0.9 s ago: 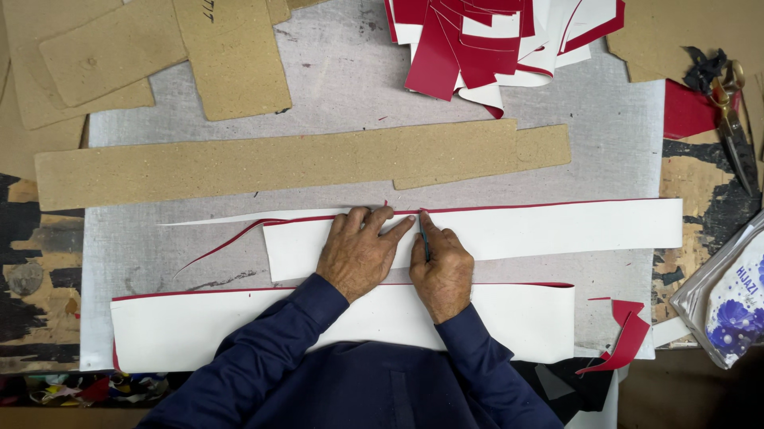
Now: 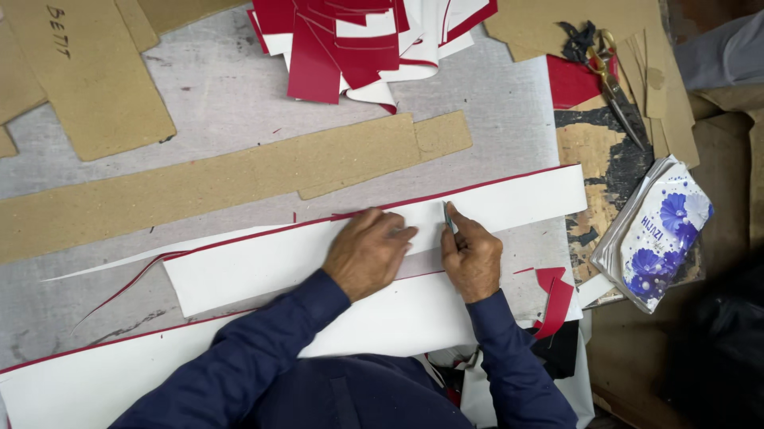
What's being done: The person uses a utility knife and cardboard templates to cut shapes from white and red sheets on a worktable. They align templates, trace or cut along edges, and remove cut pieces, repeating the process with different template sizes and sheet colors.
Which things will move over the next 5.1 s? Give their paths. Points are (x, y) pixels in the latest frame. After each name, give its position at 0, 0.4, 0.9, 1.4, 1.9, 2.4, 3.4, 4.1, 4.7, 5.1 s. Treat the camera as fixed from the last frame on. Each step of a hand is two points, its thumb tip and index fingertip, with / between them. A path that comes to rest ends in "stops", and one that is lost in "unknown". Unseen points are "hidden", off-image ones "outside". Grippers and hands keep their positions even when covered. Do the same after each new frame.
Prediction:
teal utility knife: (450, 220) (457, 217) (454, 213) (477, 276) (631, 202) (549, 204) (532, 214) (555, 219) (559, 249) (559, 249)
folded white and red strip: (501, 203) (501, 203) (501, 203) (486, 210) (510, 191) (447, 210) (457, 203) (538, 71) hidden hidden
short white and red piece: hidden hidden hidden (236, 267) (236, 267) (236, 267) (236, 267) (236, 267) (265, 260) (270, 261)
small white and red piece: hidden hidden hidden (410, 232) (410, 232) (410, 232) (410, 232) (410, 232) (393, 243) (509, 169)
left hand: (405, 246)/(409, 228) (436, 236)/(436, 205) (437, 233)/(438, 199) (475, 229)/(452, 184) (482, 207)/(476, 192) (430, 207)/(421, 197) (505, 218)/(515, 193) (545, 78)/(535, 38) (291, 270)/(285, 225) (292, 269)/(281, 239)
right hand: (447, 229)/(450, 203) (453, 216)/(454, 194) (451, 214)/(451, 191) (482, 275)/(475, 253) (600, 198)/(602, 193) (520, 203)/(530, 207) (531, 218)/(531, 200) (529, 224)/(546, 204) (389, 239)/(394, 222) (506, 175)/(519, 183)

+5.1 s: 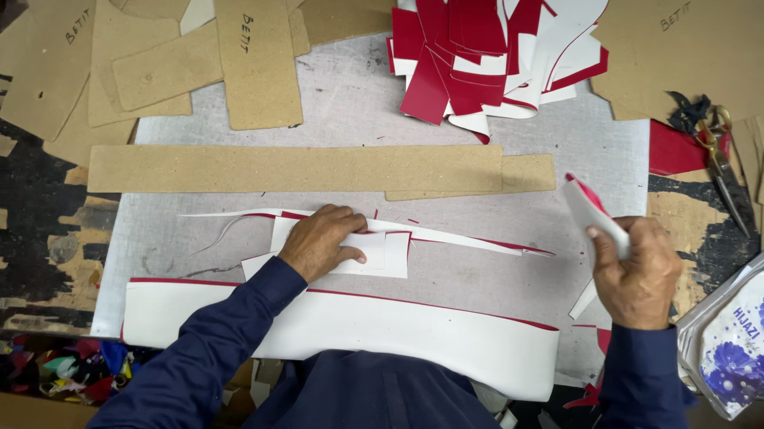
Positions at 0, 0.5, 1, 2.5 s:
short white and red piece: (346, 250) (429, 235) (627, 136) (482, 64)
small white and red piece: (597, 217) (452, 291) (534, 133) hidden
thin white and red trimmings: (382, 226) (382, 226) (343, 218) (589, 184)
left hand: (364, 262)/(362, 233) (431, 274)/(424, 245) (310, 228)/(298, 202) (348, 334)/(344, 316)
right hand: (591, 225)/(604, 236) (467, 289)/(468, 256) (614, 115)/(707, 100) (568, 200)/(573, 196)

